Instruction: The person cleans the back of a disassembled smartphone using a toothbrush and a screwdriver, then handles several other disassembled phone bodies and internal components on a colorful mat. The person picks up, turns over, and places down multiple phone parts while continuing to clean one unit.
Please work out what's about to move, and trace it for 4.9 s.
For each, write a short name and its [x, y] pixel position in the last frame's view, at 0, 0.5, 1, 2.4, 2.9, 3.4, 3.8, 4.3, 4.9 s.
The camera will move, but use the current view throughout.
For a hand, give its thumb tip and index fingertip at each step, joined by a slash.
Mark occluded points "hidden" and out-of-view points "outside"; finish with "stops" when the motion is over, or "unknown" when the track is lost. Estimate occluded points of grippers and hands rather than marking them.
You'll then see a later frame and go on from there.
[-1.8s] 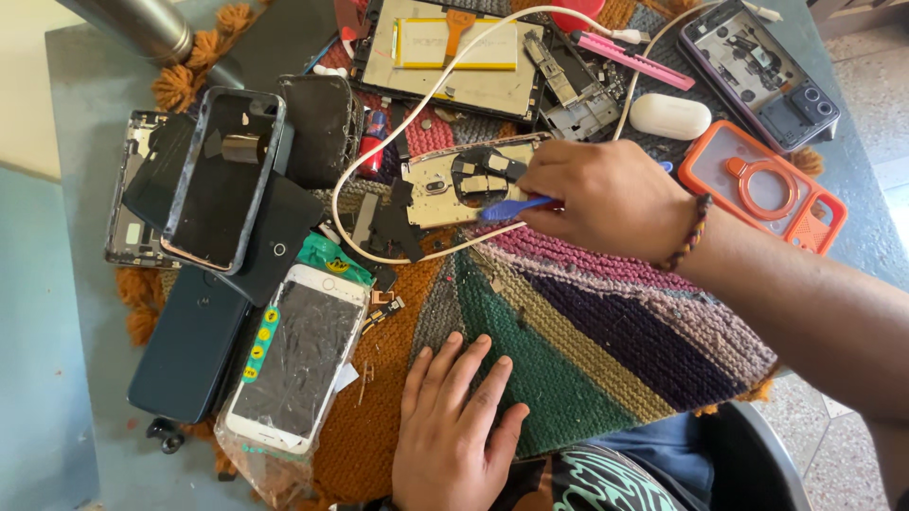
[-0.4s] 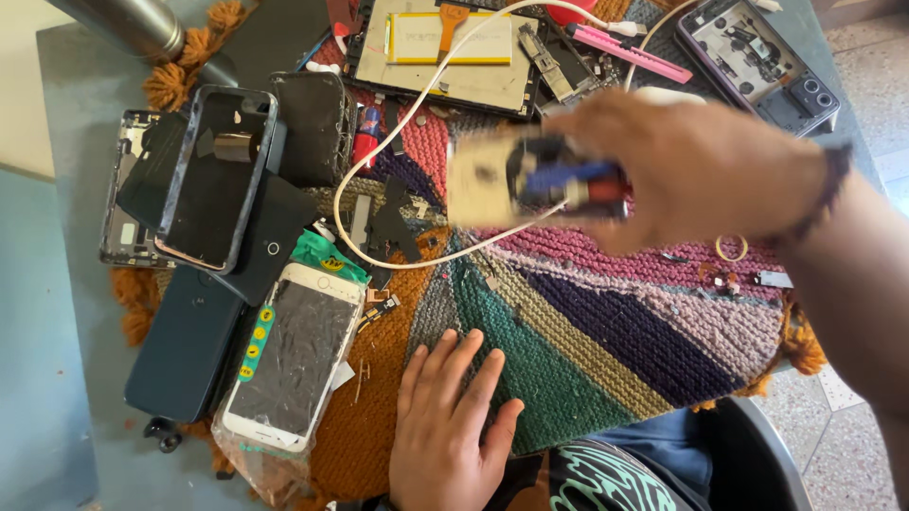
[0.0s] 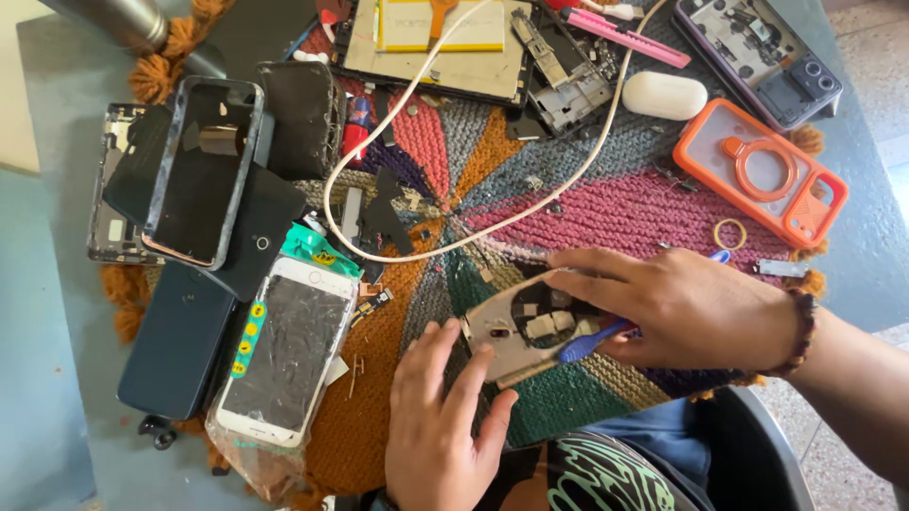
blue toothbrush: [608, 334] [622, 208] [657, 229] stops
red screwdriver: [622, 339] [651, 234] hidden [645, 244] stops
white charging cable: [345, 165] [345, 165] [345, 165] [401, 122] [424, 93] [448, 64] [448, 69] [457, 67] [457, 67]
small dark logic board: hidden hidden hidden hidden hidden hidden hidden [581, 118] [536, 334]
right hand: [610, 357]/[547, 271] [623, 251]/[623, 196] [567, 275]/[563, 248] [596, 158]/[565, 138] unknown

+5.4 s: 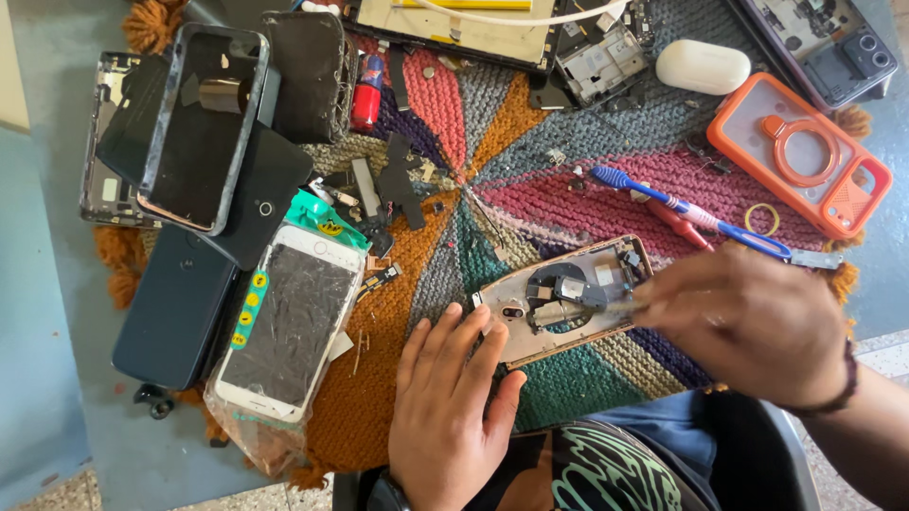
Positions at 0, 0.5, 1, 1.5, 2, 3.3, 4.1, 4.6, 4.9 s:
small dark logic board: [575, 311] [535, 285] [533, 283] [533, 283] [533, 283] [533, 283] hidden hidden hidden
black phone screen assembly: hidden hidden hidden hidden hidden [676, 121] [570, 301] stops
right hand: [642, 315]/[648, 295] [586, 280]/[594, 263] [653, 192]/[656, 163] unknown

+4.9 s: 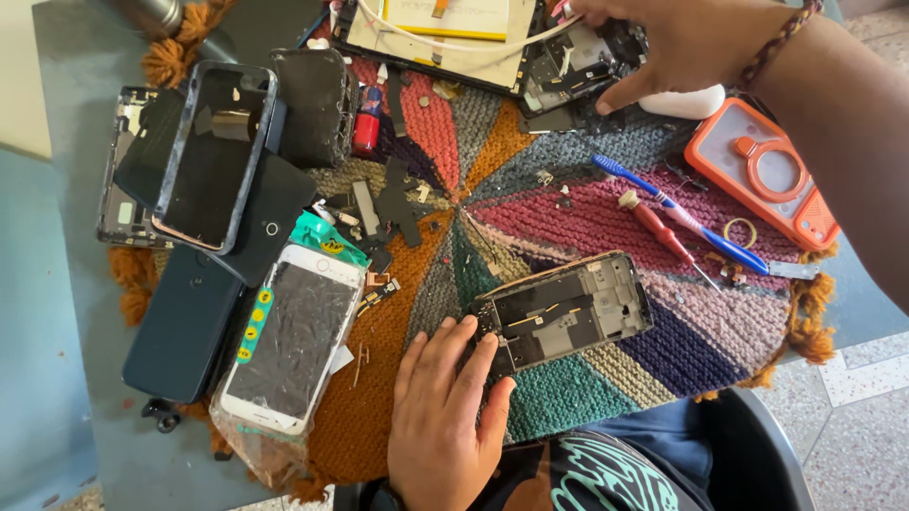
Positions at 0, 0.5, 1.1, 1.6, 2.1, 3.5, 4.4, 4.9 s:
blue toothbrush: [680, 214] [680, 214] [680, 214] [680, 214] [680, 214] [684, 217] [752, 233] [752, 233]
red screwdriver: [663, 234] [663, 234] [663, 234] [663, 234] [663, 234] [669, 217] [728, 202] [772, 190]
orange phone case: [763, 173] [766, 172] [829, 44] [802, 38] [779, 41] [834, 41] stops
left hand: [509, 380]/[488, 333] [510, 385]/[490, 333] [512, 389]/[492, 334] [513, 384]/[493, 332] [513, 384]/[493, 333] [518, 384]/[507, 337] [518, 386]/[492, 329] [516, 380]/[477, 321]
right hand: [603, 101]/[579, 19] [756, 210]/[772, 138] [796, 128]/[847, 53] [757, 89]/[795, 31] [747, 103]/[794, 33] [660, 233]/[671, 175] [668, 167]/[667, 107] [611, 107]/[591, 26]

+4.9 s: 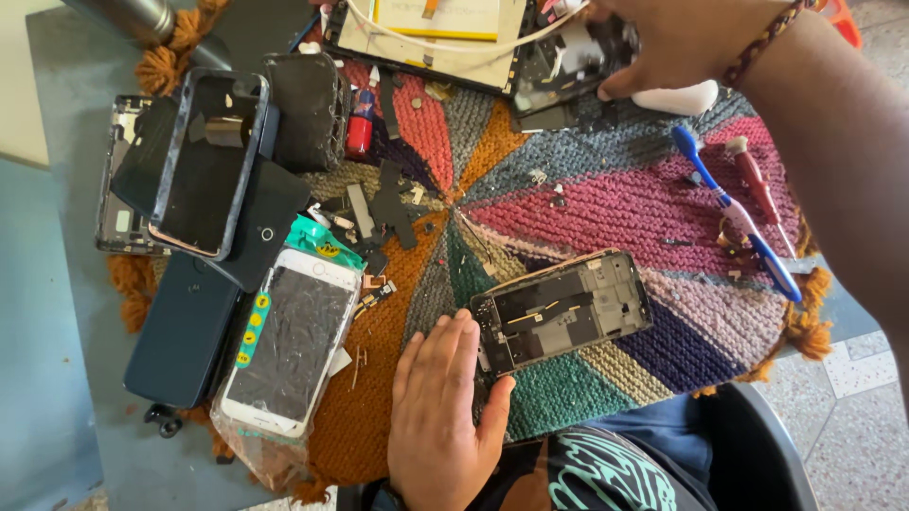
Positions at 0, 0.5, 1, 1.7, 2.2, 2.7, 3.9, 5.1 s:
black phone screen assembly: [578, 62] [584, 76] [597, 178] [555, 317] [556, 314] [556, 312] [551, 318] [638, 266]
white earbuds case: [676, 97] [678, 120] [674, 108] stops
right hand: [603, 102]/[583, 21] [600, 117]/[572, 21] [639, 229]/[602, 132] [590, 334]/[571, 301] [714, 244]/[706, 228] [633, 310]/[631, 290] [596, 360]/[569, 278] [671, 330]/[662, 226]

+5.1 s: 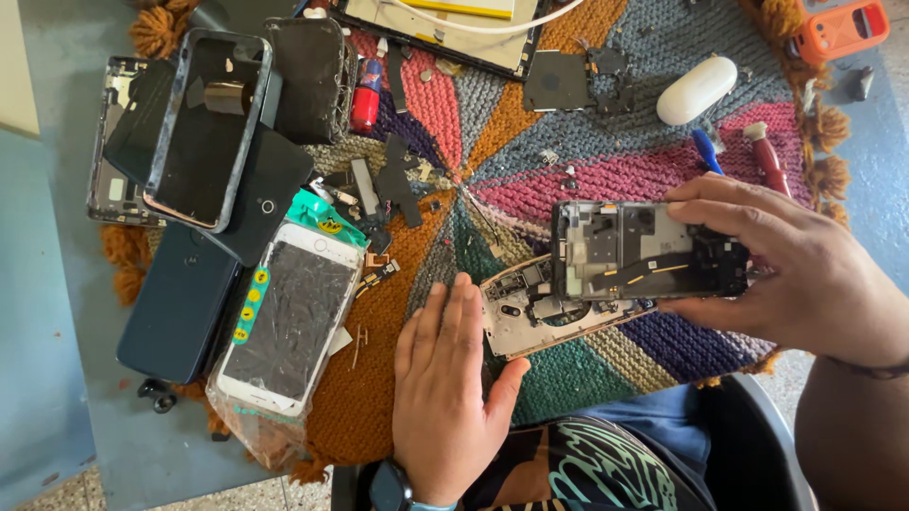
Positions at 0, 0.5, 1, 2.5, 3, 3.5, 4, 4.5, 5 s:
rose-gold phone housing: [561, 301] [543, 305] [541, 308] [546, 310] [548, 307] [548, 311] stops
black phone screen assembly: [649, 251] [617, 277] [573, 264] [590, 251] [592, 250] [617, 236] [575, 253] stops
left hand: [523, 359]/[468, 284] [534, 365]/[471, 297] [552, 389]/[477, 308] [515, 361]/[496, 330] [513, 358]/[498, 329] [490, 341]/[483, 318] [493, 347]/[485, 319] [500, 349]/[489, 324] [531, 355]/[523, 308]
right hand: [677, 317]/[675, 212] [639, 338]/[633, 240] [574, 330]/[603, 234] [606, 305]/[641, 211] [603, 306]/[637, 211] [628, 296]/[663, 207] [578, 314]/[605, 221] [680, 229]/[701, 198] [736, 222]/[753, 191]

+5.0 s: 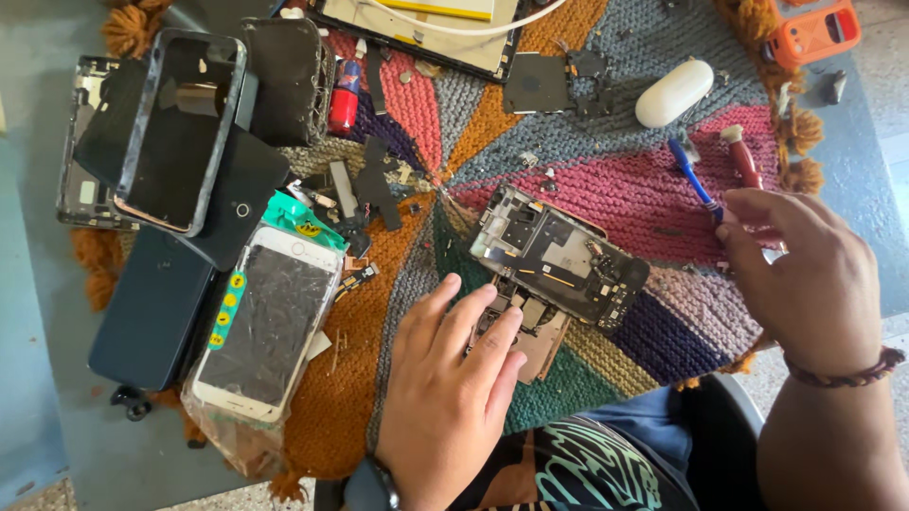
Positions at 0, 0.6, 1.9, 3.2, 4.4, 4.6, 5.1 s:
rose-gold phone housing: [537, 319] [541, 322] [571, 308] [577, 289] [564, 294] [556, 299] [582, 285]
black phone screen assembly: [560, 257] [559, 260] [625, 256] [582, 288] [592, 279] [622, 259] [867, 0]
left hand: [520, 359]/[512, 312] [530, 382]/[521, 344] [564, 333]/[549, 305] [541, 336]/[514, 213] [536, 326]/[496, 213] [537, 324]/[505, 221] [537, 325]/[515, 251]
right hand: [723, 227]/[738, 196] [566, 323]/[585, 224] [614, 317]/[671, 225] [625, 355]/[645, 245] [604, 336]/[633, 226] [632, 321]/[680, 204] [809, 39]/[838, 22]

